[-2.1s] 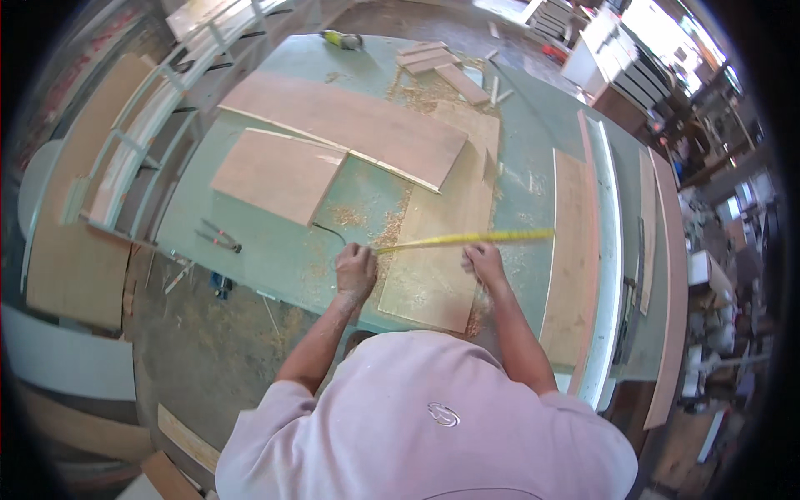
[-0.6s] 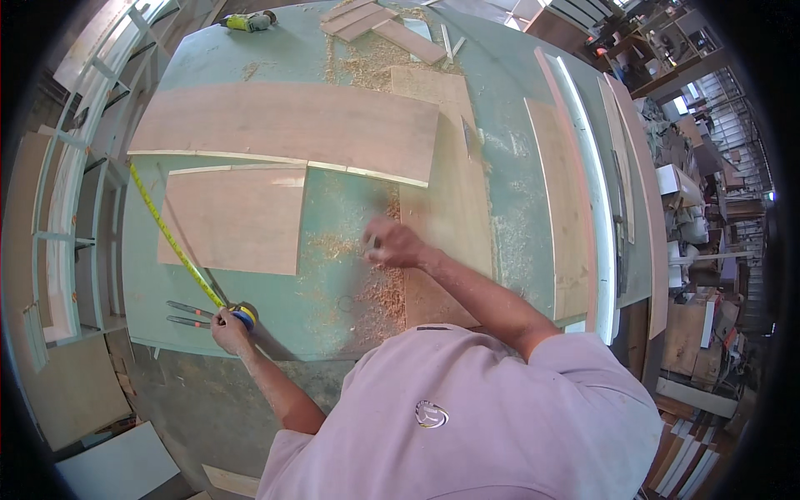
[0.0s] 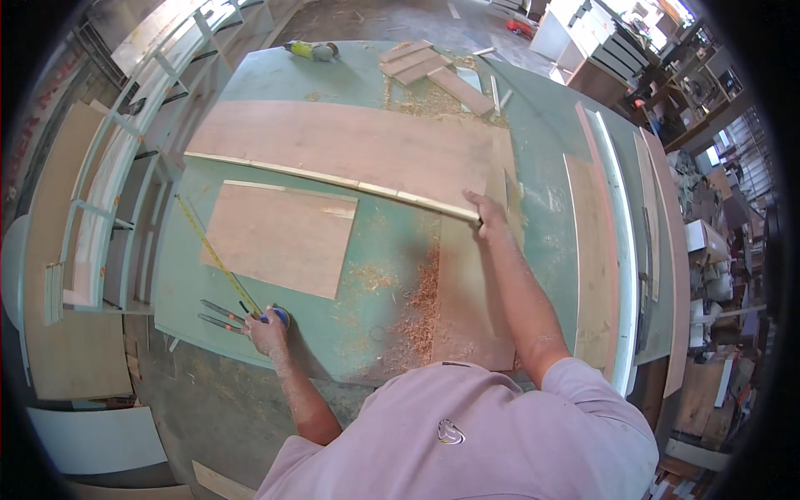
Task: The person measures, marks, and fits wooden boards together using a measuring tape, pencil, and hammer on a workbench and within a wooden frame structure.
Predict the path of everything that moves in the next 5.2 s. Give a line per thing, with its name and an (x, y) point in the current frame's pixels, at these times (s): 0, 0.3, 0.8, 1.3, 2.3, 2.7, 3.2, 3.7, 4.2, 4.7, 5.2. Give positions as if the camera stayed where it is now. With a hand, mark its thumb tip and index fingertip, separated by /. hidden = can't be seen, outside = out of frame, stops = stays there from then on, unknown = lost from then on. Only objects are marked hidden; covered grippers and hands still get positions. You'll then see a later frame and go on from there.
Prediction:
long plywood board with pale edge strip: (344, 147) (384, 137) (474, 235) (492, 292) (461, 297) (481, 304) (486, 290) (480, 282) (462, 273) stops
left hand: (267, 308)/(250, 316) (285, 281)/(270, 284) (339, 195)/(350, 195) (409, 300)/(412, 300) (424, 328)/(433, 355) (371, 321)/(379, 332) (361, 307)/(369, 309) (368, 299)/(373, 303) (374, 321)/(382, 328) (300, 364)/(307, 357) (280, 353)/(287, 343)
right hand: (465, 192)/(470, 200) (535, 174)/(531, 177) (613, 327)/(606, 319) (593, 340)/(598, 339) (580, 335)/(592, 320) (570, 335)/(585, 322) (574, 316)/(587, 302) (575, 308)/(588, 294) stops

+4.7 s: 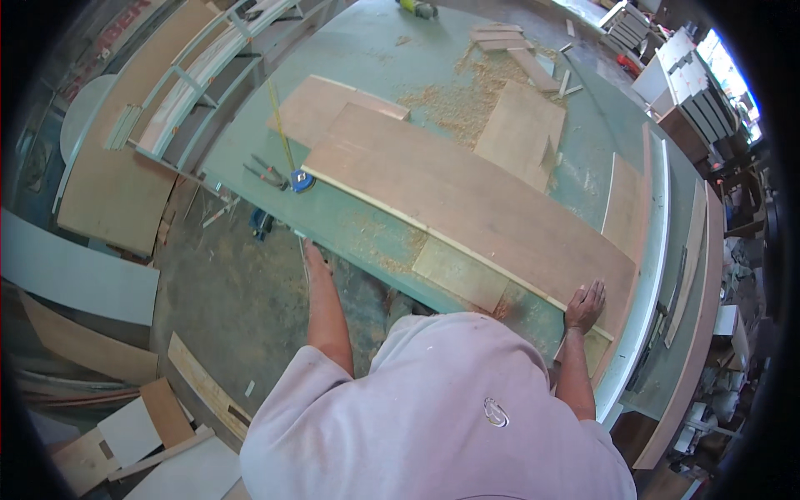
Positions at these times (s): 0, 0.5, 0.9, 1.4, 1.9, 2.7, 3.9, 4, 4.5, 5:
long plywood board with pale edge strip: (475, 210) (475, 210) (475, 210) (481, 200) (477, 199) (470, 193) (509, 215) (499, 220) (489, 220) (500, 215)
left hand: (303, 235)/(313, 237) (291, 221)/(302, 220) (295, 221)/(303, 224) (336, 167)/(316, 161) (317, 163)/(298, 159) (403, 204)/(416, 212) (315, 155)/(328, 154) (303, 154)/(316, 154) (326, 165)/(334, 167) (338, 163)/(346, 167)
right hand: (584, 288)/(600, 279) (582, 287)/(597, 278) (583, 287)/(599, 278) (586, 290)/(602, 281) (586, 288)/(599, 279) (482, 164)/(505, 157) (555, 265)/(560, 260) (534, 264)/(535, 259) (505, 255)/(493, 257) (574, 262)/(591, 256)

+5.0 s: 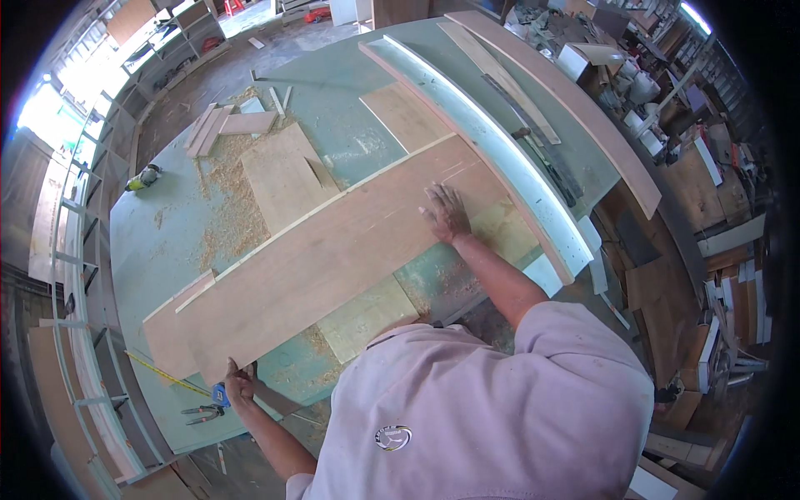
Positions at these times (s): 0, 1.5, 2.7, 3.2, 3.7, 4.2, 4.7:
long plywood board with pale edge strip: (344, 250) (317, 255) (335, 254) (321, 255) (331, 248) (319, 245) (315, 239)
left hand: (226, 357)/(233, 353) (263, 433)/(268, 425) (262, 329)/(276, 330) (263, 326)/(274, 329) (264, 317)/(271, 320) (264, 313)/(269, 317) (262, 309)/(268, 313)
right hand: (423, 208)/(428, 187) (424, 202)/(426, 183) (427, 207)/(433, 187) (425, 204)/(430, 182) (422, 199)/(427, 179) (420, 195)/(426, 175) (418, 191)/(422, 172)

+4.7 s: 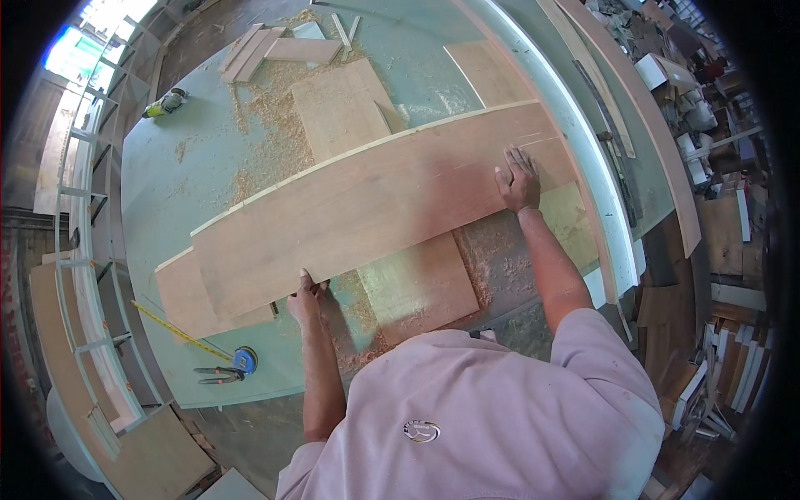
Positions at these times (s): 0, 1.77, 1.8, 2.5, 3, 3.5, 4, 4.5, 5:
long plywood board with pale edge strip: (379, 200) (382, 174) (381, 174) (367, 155) (366, 150) (363, 145) (360, 138) (361, 131) (358, 127)
left hand: (303, 270)/(308, 273) (292, 242)/(295, 247) (292, 241)/(295, 246) (291, 223)/(288, 231) (289, 215)/(282, 223) (286, 207)/(280, 217) (284, 202)/(279, 211) (282, 194)/(277, 202) (280, 189)/(274, 197)
right hand: (500, 170)/(508, 150) (486, 144)/(496, 126) (486, 143)/(495, 125) (478, 127)/(486, 110) (474, 121)/(483, 103) (471, 114)/(479, 97) (468, 108)/(476, 92) (463, 102)/(472, 86) (460, 97)/(468, 82)

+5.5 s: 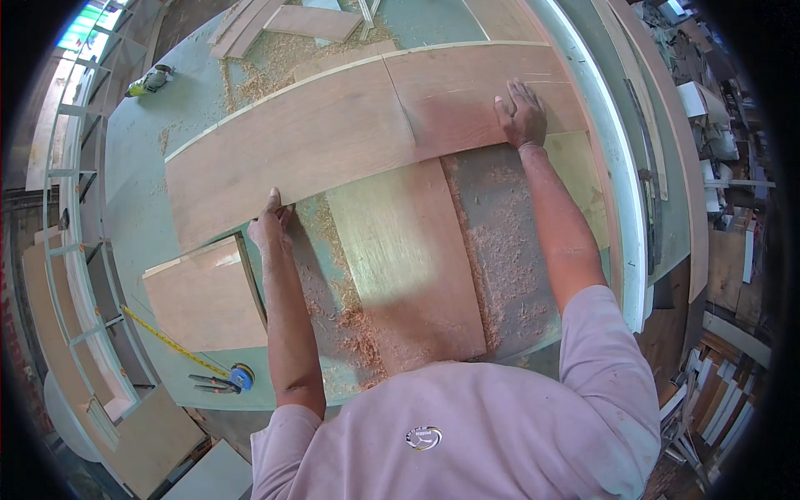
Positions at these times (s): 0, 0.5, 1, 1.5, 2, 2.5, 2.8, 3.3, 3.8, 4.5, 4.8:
long plywood board with pale edge strip: (375, 121) (374, 116) (373, 113) (374, 110) (372, 106) (272, 148) (264, 158) (249, 147) stops
short plywood panel with pale edge strip: hidden hidden hidden hidden hidden (462, 45) (464, 39) (468, 27) (540, 0) (648, 378) (575, 446)
left hand: (275, 191)/(269, 200) (274, 185)/(269, 194) (271, 181)/(266, 190) (271, 180)/(267, 190) (268, 176)/(266, 188) (243, 199)/(246, 206) (236, 207)/(243, 211) (239, 301)/(241, 297) (280, 429)/(287, 423) (259, 389)/(265, 365) (275, 390)/(287, 366)
right hand: (499, 100)/(511, 82) (497, 96)/(510, 77) (495, 92)/(508, 74) (495, 91)/(508, 74) (492, 86)/(504, 68) (471, 46)/(482, 34) (421, 23)/(434, 12) (367, 23)/outside outside (667, 454)/(688, 430) (597, 490)/(615, 475)

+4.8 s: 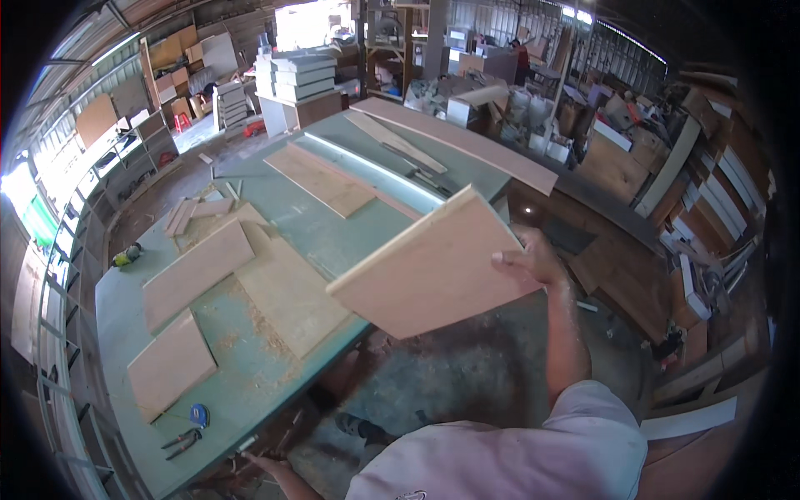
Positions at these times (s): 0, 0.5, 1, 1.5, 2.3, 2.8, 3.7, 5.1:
short plywood panel with pale edge strip: (431, 266) (437, 422) outside hidden (107, 485) (60, 406) (59, 310) (95, 204)
left hand: (241, 453)/(253, 442) outside outside unknown
right hand: (497, 255)/(493, 234) (446, 414)/(443, 399) outside outside (131, 490)/(126, 483) (129, 448)/(135, 449) (81, 292)/(83, 291) (102, 201)/(102, 201)

